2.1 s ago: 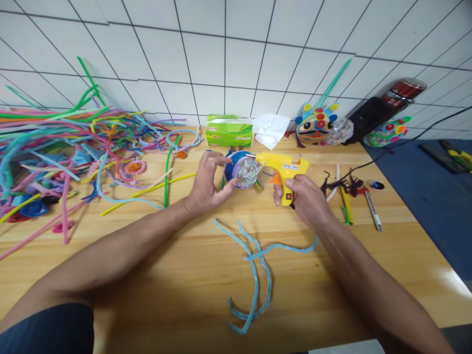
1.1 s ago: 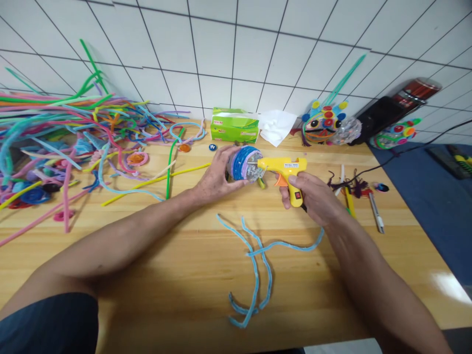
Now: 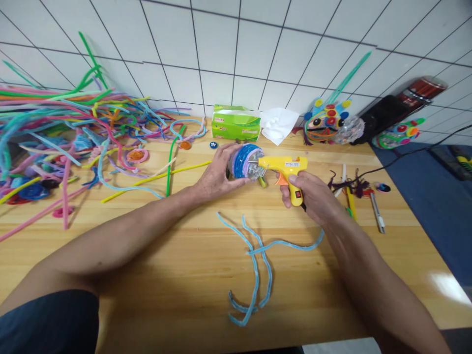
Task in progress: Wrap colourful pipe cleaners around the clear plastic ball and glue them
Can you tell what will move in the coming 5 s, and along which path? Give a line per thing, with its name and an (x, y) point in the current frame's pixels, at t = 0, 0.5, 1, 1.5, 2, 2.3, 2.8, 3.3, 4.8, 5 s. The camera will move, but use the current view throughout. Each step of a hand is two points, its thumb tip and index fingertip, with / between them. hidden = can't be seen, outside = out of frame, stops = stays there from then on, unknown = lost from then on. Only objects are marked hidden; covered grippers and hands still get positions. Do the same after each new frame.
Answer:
right hand: (282, 175)/(287, 184) (281, 175)/(287, 184) (280, 175)/(288, 184) (281, 175)/(293, 184) (280, 175)/(289, 184) (280, 176)/(289, 185) (279, 176)/(293, 184) (279, 175)/(292, 183) (283, 173)/(300, 181) (280, 175)/(296, 183)

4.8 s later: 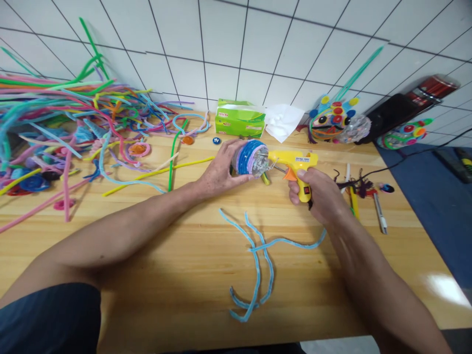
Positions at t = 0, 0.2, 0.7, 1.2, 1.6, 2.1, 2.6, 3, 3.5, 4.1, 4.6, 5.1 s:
left hand: (253, 180)/(249, 142) (254, 181)/(249, 142) (254, 180)/(250, 142) (252, 167)/(245, 145) stops
right hand: (288, 170)/(305, 179) (285, 172)/(301, 181) (285, 171)/(293, 180) (283, 174)/(296, 181) (282, 173)/(299, 184) (283, 173)/(302, 183) (283, 173)/(302, 182) (283, 174)/(301, 181) (282, 174)/(300, 181) (283, 173)/(301, 182) (285, 172)/(304, 181) (282, 172)/(299, 182)

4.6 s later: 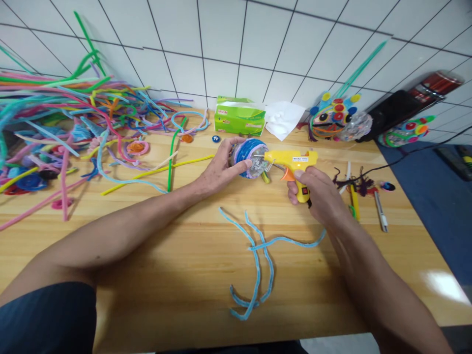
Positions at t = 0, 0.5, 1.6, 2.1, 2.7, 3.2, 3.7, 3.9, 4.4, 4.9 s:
right hand: (285, 170)/(305, 180) (282, 171)/(300, 181) (283, 171)/(299, 183) (285, 171)/(303, 182) (286, 173)/(294, 183) (283, 173)/(293, 191) (284, 175)/(291, 196) (284, 175)/(291, 196) (286, 175)/(291, 197) (285, 174)/(290, 193)

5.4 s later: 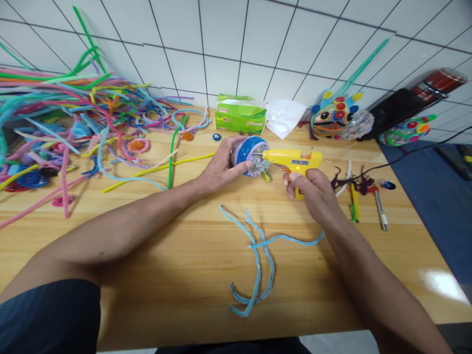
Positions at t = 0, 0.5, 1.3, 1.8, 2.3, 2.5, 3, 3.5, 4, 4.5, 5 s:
yellow hot glue gun: (296, 162) (295, 162) (295, 162) (295, 163) (297, 162) (294, 162) (294, 163) (297, 162) (305, 158) (314, 140) (311, 147)
right hand: (285, 174)/(289, 189) (285, 174)/(287, 185) (284, 174)/(287, 186) (284, 173)/(288, 188) (284, 173)/(287, 184) (282, 173)/(285, 183) (282, 172)/(287, 184) (283, 172)/(287, 182) (296, 168)/(297, 182) (309, 148)/(311, 145) (314, 168)/(320, 160)

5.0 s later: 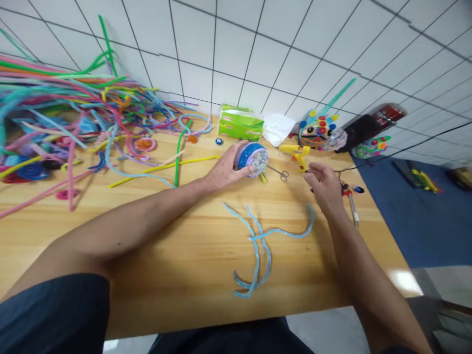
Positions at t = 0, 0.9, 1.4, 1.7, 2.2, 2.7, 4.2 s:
light blue pipe cleaner: (288, 233) (276, 230) (290, 227) (301, 225) (304, 196) (345, 158) (294, 134)
left hand: (253, 170)/(247, 142) (251, 218)/(245, 217) (260, 225)/(261, 217) (261, 215)/(256, 215) (254, 196)/(241, 199) (296, 177)/(283, 184) (252, 163)/(250, 144)
right hand: (300, 172)/(305, 166) (270, 225)/(270, 227) (287, 220)/(288, 224) (296, 224)/(293, 222) (339, 193)/(326, 198) (315, 194)/(307, 185) (260, 151)/(261, 152)

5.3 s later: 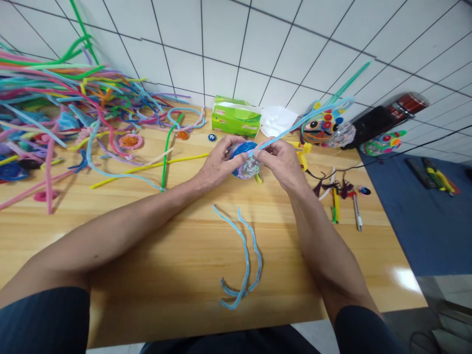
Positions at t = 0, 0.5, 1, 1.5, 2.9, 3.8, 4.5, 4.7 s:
light blue pipe cleaner: (299, 123) (298, 124) (297, 126) (297, 126) (305, 99) (296, 115) (298, 122) (299, 123)
left hand: (248, 156)/(245, 144) (246, 155)/(245, 144) (246, 155)/(244, 145) (250, 159)/(243, 145) (255, 164)/(246, 146) (248, 161)/(243, 145) stops

